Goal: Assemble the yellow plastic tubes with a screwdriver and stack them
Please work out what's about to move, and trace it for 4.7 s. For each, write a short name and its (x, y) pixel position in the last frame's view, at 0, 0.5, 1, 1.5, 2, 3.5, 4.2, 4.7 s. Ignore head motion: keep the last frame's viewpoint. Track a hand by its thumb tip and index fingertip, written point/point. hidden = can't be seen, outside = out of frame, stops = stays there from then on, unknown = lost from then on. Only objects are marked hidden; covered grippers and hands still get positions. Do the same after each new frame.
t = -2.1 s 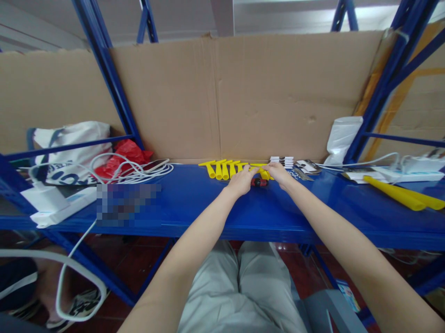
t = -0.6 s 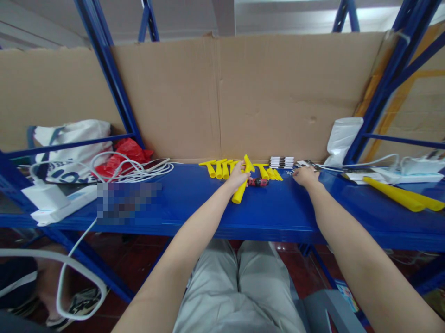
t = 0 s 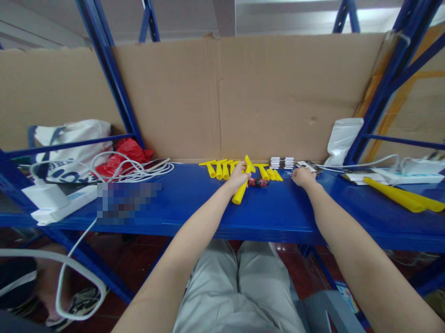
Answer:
red and black screwdriver: (258, 183) (258, 183) (258, 183) (258, 183) (258, 183) (258, 183) (256, 183) (260, 169)
left hand: (250, 175)/(249, 161) (250, 174)/(249, 161) (251, 175)/(249, 161) (251, 175)/(250, 161) (252, 175)/(250, 161) (259, 180)/(261, 165) (247, 172)/(244, 163) (245, 169)/(242, 163)
right hand: (294, 176)/(291, 176) (295, 175)/(292, 176) (295, 174)/(293, 173) (290, 177)/(289, 178) (287, 170)/(283, 167) (260, 167)/(265, 163) (260, 186)/(263, 187) (266, 159)/(273, 165)

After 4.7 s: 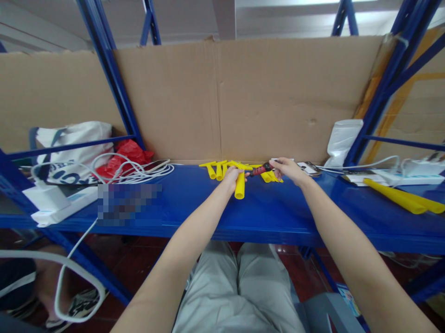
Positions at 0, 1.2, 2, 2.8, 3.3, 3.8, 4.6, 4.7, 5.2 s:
red and black screwdriver: (260, 170) (282, 155) (285, 155) (283, 156) (280, 156) stops
left hand: (245, 170)/(242, 164) (252, 177)/(250, 169) (252, 177)/(250, 168) (251, 178)/(249, 169) stops
right hand: (266, 160)/(273, 166) (301, 139)/(302, 149) (303, 140)/(308, 150) (298, 141)/(302, 148) (292, 141)/(294, 147) (294, 138)/(293, 147) (293, 150)/(292, 147) (293, 150)/(292, 148) (294, 139)/(293, 146)

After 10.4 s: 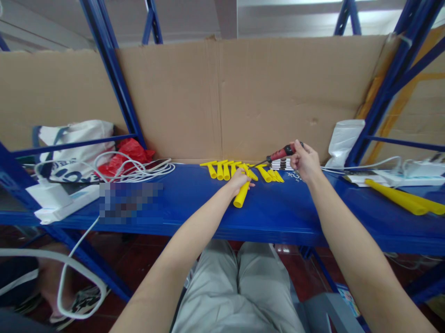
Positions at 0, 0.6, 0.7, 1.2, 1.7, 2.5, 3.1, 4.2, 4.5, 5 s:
right hand: (296, 139)/(291, 146) (295, 140)/(299, 147) (295, 139)/(297, 145) (295, 140)/(300, 149) (293, 141)/(295, 147) (291, 145)/(296, 149) (290, 145)/(293, 149) (292, 144)/(297, 148) (292, 143)/(293, 146) (292, 143)/(298, 149)

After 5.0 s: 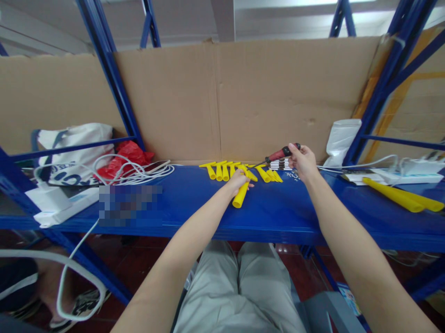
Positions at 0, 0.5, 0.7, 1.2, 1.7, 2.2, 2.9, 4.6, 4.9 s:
red and black screwdriver: (279, 154) (277, 153) (277, 154) (279, 156) (282, 155) (281, 162) (261, 181) stops
left hand: (250, 180)/(248, 172) (249, 180)/(249, 172) (249, 180)/(249, 173) (250, 180)/(249, 172) (251, 179)/(249, 170) (247, 176)/(242, 164) (244, 178)/(244, 165) (244, 178)/(241, 165) (244, 175)/(237, 165)
right hand: (289, 143)/(295, 149) (290, 143)/(290, 147) (289, 144)/(294, 149) (290, 142)/(298, 150) (295, 139)/(302, 149) (291, 147)/(298, 153) (269, 175)/(271, 180) unknown

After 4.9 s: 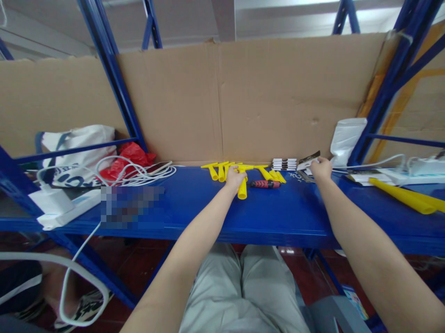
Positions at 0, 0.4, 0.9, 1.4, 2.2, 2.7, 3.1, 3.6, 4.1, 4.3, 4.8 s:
yellow T-shaped plastic tube handle: (243, 185) (240, 185) (243, 173) (240, 170) (237, 168) (258, 184) (263, 186) (265, 189) stops
black and white packaging card: (308, 160) (294, 150) (273, 159) (259, 168) (249, 172) (250, 167) (253, 166) (252, 168) (249, 173) (247, 173) (246, 171)
left hand: (246, 175)/(239, 166) (241, 171)/(241, 166) (234, 164)/(230, 162) (235, 163)/(229, 162) (234, 164)/(227, 161) (242, 152)/(247, 159) (248, 157)/(247, 160) (246, 164)/(244, 165) (243, 170)/(242, 166) (241, 170)/(241, 166) (239, 168)/(239, 165)
right hand: (312, 161)/(313, 158) (304, 152)/(304, 150) (282, 151)/(288, 150) (267, 158)/(273, 160) (259, 164)/(261, 166) (262, 161)/(262, 165) (264, 161)/(266, 164) (263, 163)/(266, 165) (262, 166)/(262, 164) (252, 171)/(255, 167) (254, 181)/(247, 179)

